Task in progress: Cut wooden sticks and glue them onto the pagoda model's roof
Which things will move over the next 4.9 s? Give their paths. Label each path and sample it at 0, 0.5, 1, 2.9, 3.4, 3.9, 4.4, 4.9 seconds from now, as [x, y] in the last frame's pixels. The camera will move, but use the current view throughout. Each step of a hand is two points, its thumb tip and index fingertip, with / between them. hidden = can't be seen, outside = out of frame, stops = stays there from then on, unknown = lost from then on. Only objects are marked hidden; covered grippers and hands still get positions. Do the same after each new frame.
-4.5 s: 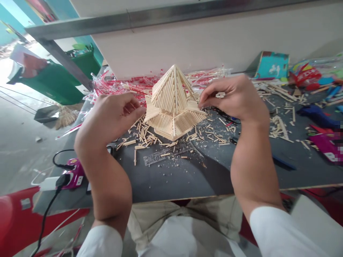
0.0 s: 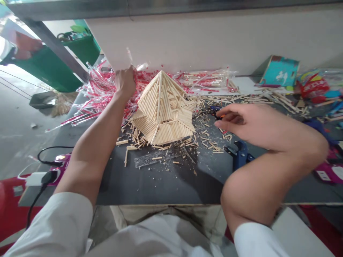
bundle of long wooden sticks: hidden [122, 61] [40, 61] [177, 210] [159, 230] [175, 183] [195, 205] [200, 193]
clear and red plastic stick wrappers: hidden [125, 59] [46, 67] [179, 210] [159, 230] [170, 214] [177, 204] [186, 191]
right hand: [215, 122]/[216, 118] [218, 124]/[219, 117] [213, 135]/[220, 134] [140, 229]/[176, 242] [129, 219]/[161, 235] [147, 199]/[174, 211] [181, 235]/[178, 220] [226, 194]/[217, 191]

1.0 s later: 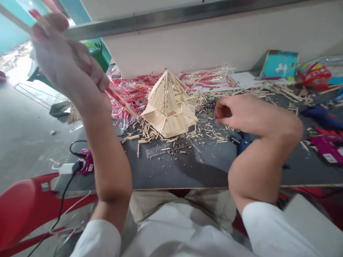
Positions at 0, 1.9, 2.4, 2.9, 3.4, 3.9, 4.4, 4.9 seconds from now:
bundle of long wooden sticks: [88, 70] [187, 181] [173, 188] [184, 163] [203, 180] [206, 173] [198, 172] [190, 167]
clear and red plastic stick wrappers: [91, 74] [188, 181] [173, 188] [181, 184] [186, 181] [194, 174] [182, 174] [171, 166]
left hand: [45, 25]/[69, 26] [190, 183]/[183, 184] unknown
right hand: [215, 121]/[220, 119] [159, 187]/[187, 197] [151, 179]/[175, 193] [163, 169]/[185, 180] [191, 193]/[188, 189] [229, 169]/[221, 168] [223, 168]/[218, 166] [214, 165]/[210, 163]

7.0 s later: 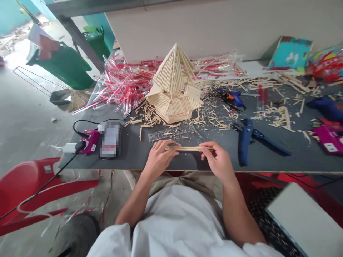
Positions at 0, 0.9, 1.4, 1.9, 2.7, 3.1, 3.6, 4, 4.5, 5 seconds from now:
wooden stick pagoda model: [175, 86] [175, 86] [175, 86] [175, 86] [173, 89] [172, 89] [169, 85] [169, 85] [169, 85] [168, 79]
single wooden stick: hidden hidden [187, 150] [202, 140] [217, 119] [223, 120] [214, 123] [203, 127] [179, 101] [177, 91]
left hand: [176, 152]/[181, 146] [166, 149]/[176, 143] [170, 150]/[176, 147] [174, 121]/[165, 118] [169, 113]/[158, 110] [165, 111]/[156, 108] [165, 126]/[165, 124] [206, 130]/[211, 136] [182, 96]/[186, 103] [177, 98]/[184, 102]
right hand: [202, 147]/[201, 146] [202, 147]/[202, 145] [200, 153]/[200, 153] [229, 141]/[226, 142] [225, 146]/[228, 145] [222, 148]/[226, 148] [214, 149]/[218, 150] [206, 153]/[208, 150] [205, 140]/[207, 140] [188, 64]/[192, 58]

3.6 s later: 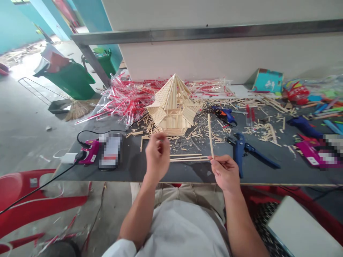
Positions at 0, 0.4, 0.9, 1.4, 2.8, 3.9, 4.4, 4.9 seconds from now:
wooden stick pagoda model: [174, 106] [174, 106] [174, 106] [172, 100] stops
single wooden stick: [211, 136] [201, 140] [180, 116] [178, 108] stops
left hand: [168, 138]/[167, 136] [204, 143]/[208, 149] [183, 113]/[186, 119] [178, 114]/[183, 117] [179, 112]/[182, 116] [172, 113]/[167, 111] [179, 111]/[175, 108] [180, 110]/[174, 111]
right hand: [212, 161]/[215, 162] [204, 164]/[206, 162] [203, 153]/[205, 152] [188, 88]/[191, 84] [176, 96]/[183, 86] [173, 96]/[184, 87] stops

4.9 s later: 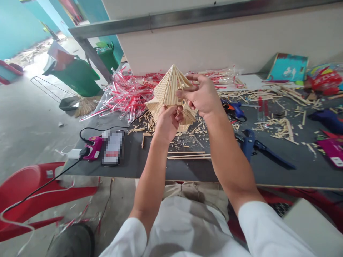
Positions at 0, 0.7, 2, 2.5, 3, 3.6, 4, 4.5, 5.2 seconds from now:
single wooden stick: [177, 105] [178, 105] [176, 131] [188, 138] [186, 142] [184, 142] [186, 141] [185, 141] [184, 138]
blue-handled cutter: [253, 144] [253, 144] [253, 144] [253, 144] [253, 144] [253, 144] [253, 144] [252, 151] [206, 160]
left hand: [180, 105]/[174, 107] [180, 105]/[174, 106] [182, 128]/[169, 112] [182, 144]/[194, 137] [182, 145]/[191, 140] [182, 142]/[189, 138] [180, 143]/[183, 140] stops
right hand: [172, 89]/[184, 80] [173, 91]/[183, 80] [209, 91]/[212, 78] [191, 141]/[193, 143] [191, 140]/[193, 143] [191, 141]/[192, 143] [213, 142]/[221, 132] [246, 158]/[266, 150] [207, 171]/[207, 161]

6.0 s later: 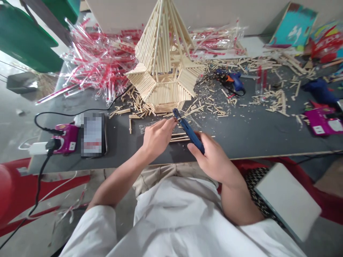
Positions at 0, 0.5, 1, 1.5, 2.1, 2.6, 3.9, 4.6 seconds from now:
single wooden stick: [177, 119] [177, 119] [177, 119] [177, 119] [177, 119] [180, 133] [181, 124] [181, 114]
blue-handled cutter: [190, 132] [190, 131] [188, 132] [188, 132] [189, 131] [193, 142] [262, 126] [256, 126]
left hand: [175, 125]/[177, 121] [175, 125]/[177, 120] [173, 124]/[176, 121] [173, 124]/[176, 121] [174, 124]/[176, 119] [180, 137]/[180, 139] [62, 205]/[51, 182] [186, 122]/[185, 126]
right hand: [189, 144]/[190, 134] [190, 143]/[190, 135] [188, 143]/[187, 137] [188, 142]/[186, 136] [188, 140]/[189, 145] [196, 148]/[205, 168] [257, 135]/[266, 138] [249, 134]/[278, 128]

